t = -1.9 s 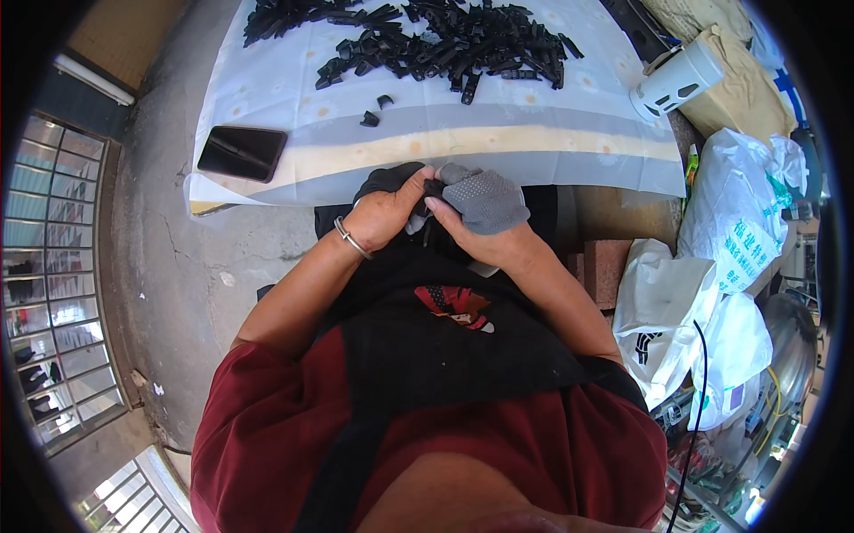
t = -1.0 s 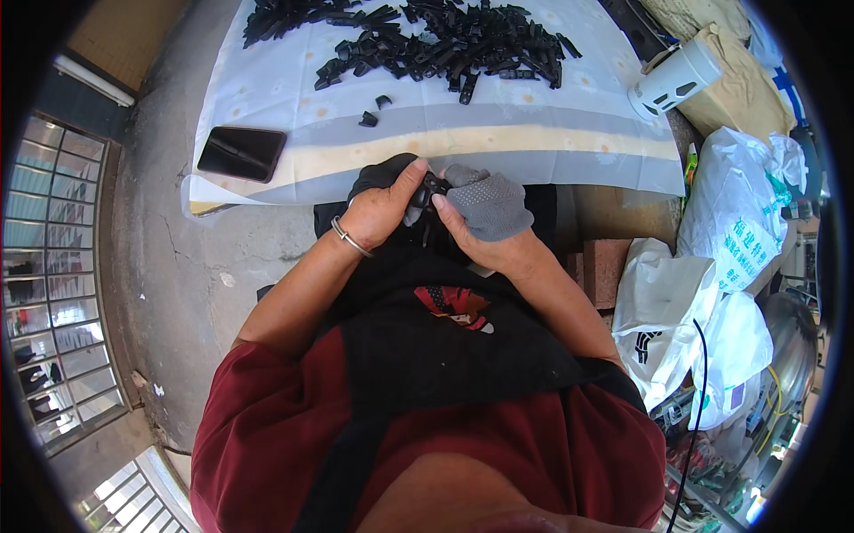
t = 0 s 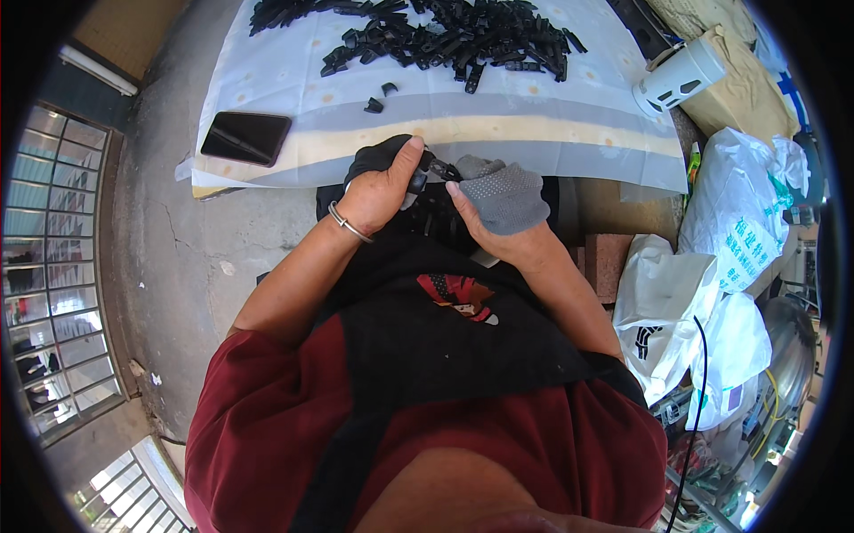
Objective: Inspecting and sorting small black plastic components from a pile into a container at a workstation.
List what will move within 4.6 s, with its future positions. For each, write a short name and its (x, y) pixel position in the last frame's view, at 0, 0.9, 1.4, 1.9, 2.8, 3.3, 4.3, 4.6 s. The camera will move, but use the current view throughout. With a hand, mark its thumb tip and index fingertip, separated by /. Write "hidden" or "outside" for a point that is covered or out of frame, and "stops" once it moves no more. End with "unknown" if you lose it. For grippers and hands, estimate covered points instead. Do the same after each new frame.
long black plastic piece: (474, 79) (474, 79) (463, 93) (534, 195) hidden hidden hidden (485, 233)
left hand: (417, 140)/(422, 154) (427, 145)/(428, 161) (411, 148)/(422, 142) (427, 215)/(425, 200) (384, 300)/(404, 282) (410, 296)/(402, 298) (415, 269)/(416, 258) (415, 251)/(422, 239)
right hand: (454, 191)/(461, 179) (467, 185)/(473, 165) (489, 91)/(482, 77) (540, 201)/(539, 185) (472, 240)/(480, 232) (462, 235)/(466, 226) (443, 248)/(447, 240) (481, 237)/(489, 226)

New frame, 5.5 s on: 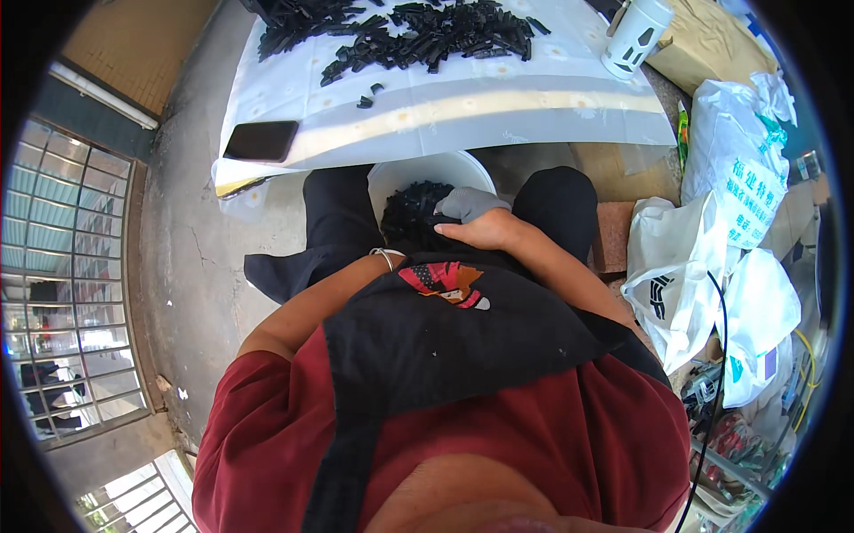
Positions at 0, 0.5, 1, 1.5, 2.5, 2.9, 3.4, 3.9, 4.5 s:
long black plastic piece: (444, 220) (411, 173) (405, 147) (418, 137) hidden hidden hidden hidden hidden
small black plastic clip: (364, 103) (364, 103) (364, 103) (364, 103) (364, 103) (364, 103) (364, 103) (404, 109) (405, 109)
left hand: (433, 237)/(433, 222) (394, 181)/(391, 160) (393, 151)/(394, 138) (402, 121)/(408, 140) (396, 104)/(383, 129) (380, 77)/(383, 69) (379, 82)/(367, 75) (398, 119)/(386, 108) (371, 121)/(371, 107)
right hand: (440, 229)/(441, 215) (409, 184)/(402, 165) (403, 158)/(399, 136) (409, 141)/(413, 124) (423, 162)/(421, 145) (463, 66)/(448, 50) (461, 97)/(455, 82) (442, 111)/(443, 98) (467, 107)/(459, 97)

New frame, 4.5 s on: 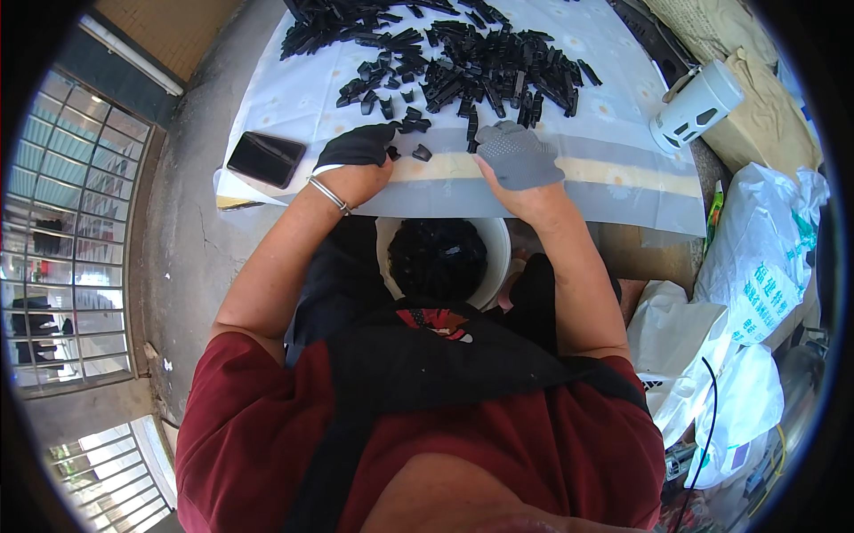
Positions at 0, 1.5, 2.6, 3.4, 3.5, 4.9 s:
long black plastic piece: (474, 147) (446, 183) (435, 198) hidden hidden hidden
long black plastic piece: (472, 124) (472, 124) (472, 124) (486, 133) (482, 135) (440, 186)
left hand: (385, 153)/(388, 134) (428, 166)/(432, 184) (434, 176)/(432, 193) (418, 166)/(413, 145) (417, 164)/(412, 143) (433, 163)/(435, 181)
right hand: (492, 157)/(486, 143) (442, 198)/(450, 176) (431, 215)/(433, 194) (488, 144)/(488, 132) (485, 147)/(485, 133) (444, 203)/(451, 185)

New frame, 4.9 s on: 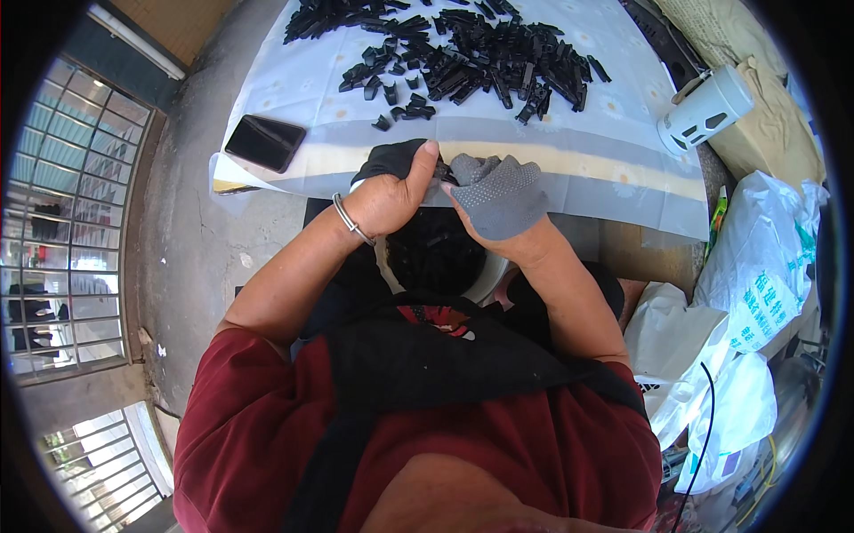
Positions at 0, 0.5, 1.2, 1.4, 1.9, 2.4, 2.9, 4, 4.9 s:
long black plastic piece: hidden hidden (516, 117) (485, 129) (447, 164) (451, 162) (442, 178) hidden hidden
long black plastic piece: hidden hidden (485, 122) (485, 122) (485, 122) (485, 122) (485, 122) (481, 119) (450, 169)
left hand: (438, 150)/(438, 169) (438, 80)/(435, 66) (392, 97)/(391, 75) (407, 111)/(411, 100) (434, 158)/(430, 124) (421, 145)/(431, 171) (433, 146)/(437, 166) (417, 127)/(416, 113) (405, 149)/(425, 175)
right hand: (447, 193)/(455, 174) (509, 117)/(523, 116) (515, 140)/(525, 125) (490, 151)/(495, 135) (457, 178)/(458, 153) (450, 185)/(460, 164) (454, 190)/(467, 177) (492, 133)/(498, 112) (458, 185)/(464, 167)

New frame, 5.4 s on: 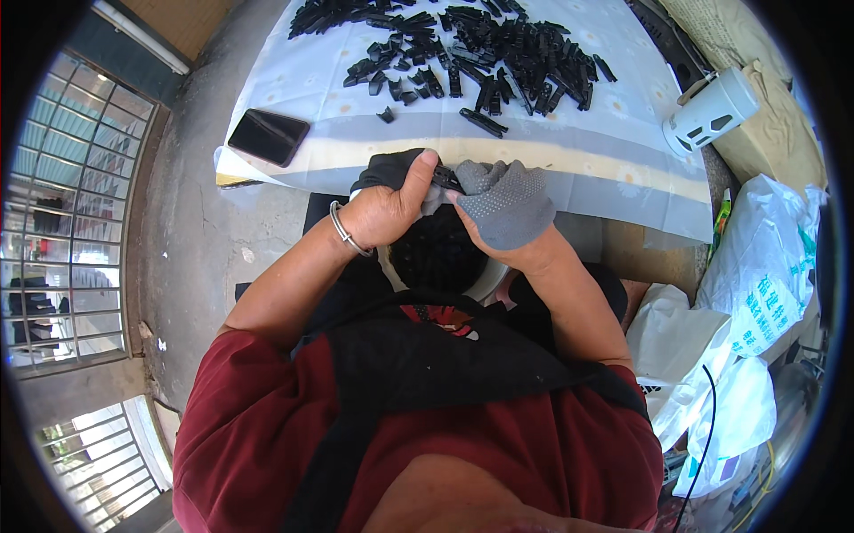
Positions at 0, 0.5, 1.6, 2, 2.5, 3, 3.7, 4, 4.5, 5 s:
long black plastic piece: (483, 123) (483, 123) (483, 123) (474, 119) (457, 158) (447, 163) hidden hidden hidden hidden
long black plastic piece: hidden hidden hidden (484, 101) (484, 101) (484, 101) (484, 101) (473, 114) (456, 134) (450, 165)
left hand: (438, 158)/(438, 175) (433, 152)/(440, 170) (413, 149)/(398, 153) (401, 119)/(397, 105) (442, 153)/(432, 138) (423, 141)/(426, 168) (426, 117)/(406, 105) (429, 98)/(427, 91) (427, 126)/(433, 90) (426, 138)/(447, 152)
right hand: (452, 197)/(467, 178) (462, 199)/(475, 179) (446, 203)/(461, 185) (480, 133)/(494, 116) (447, 176)/(452, 154) (458, 183)/(467, 162) (463, 153)/(475, 142) (480, 122)/(487, 109) (467, 150)/(467, 130) (448, 180)/(451, 160)

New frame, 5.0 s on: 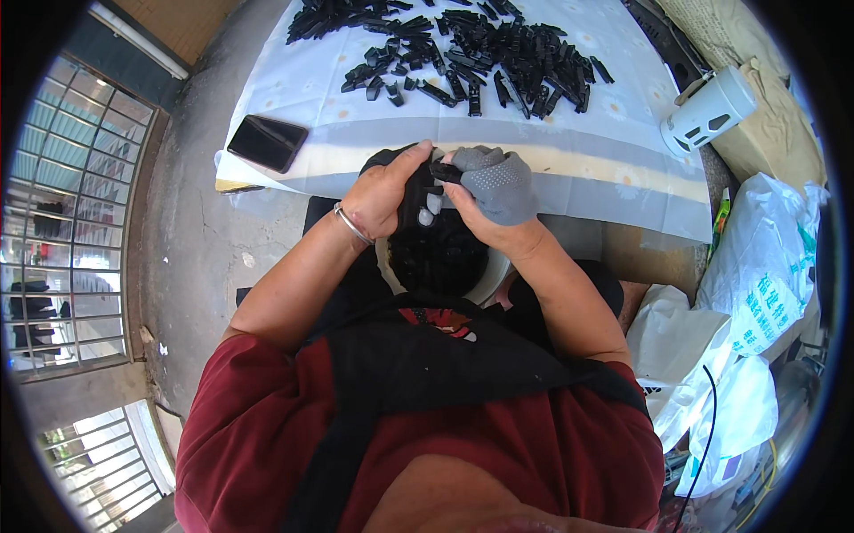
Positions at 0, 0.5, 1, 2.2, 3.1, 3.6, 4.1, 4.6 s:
long black plastic piece: (474, 99) (474, 99) (474, 99) (432, 166) (437, 172) (424, 233) hidden hidden
long black plastic piece: (436, 93) (436, 93) (436, 93) (436, 93) (436, 93) (436, 93) (452, 117) (443, 147)
left hand: (422, 144)/(443, 158) (415, 147)/(427, 165) (436, 160)/(439, 173) (429, 168)/(425, 134) (418, 146)/(421, 167) (371, 95)/(358, 88) (390, 118)/(394, 96) (381, 132)/(385, 114)
right hand: (446, 185)/(448, 166) (456, 190)/(467, 172) (449, 195)/(462, 185) (435, 180)/(432, 159) (447, 191)/(453, 169) (444, 166)/(444, 152) (479, 124)/(469, 108) (452, 163)/(447, 140)

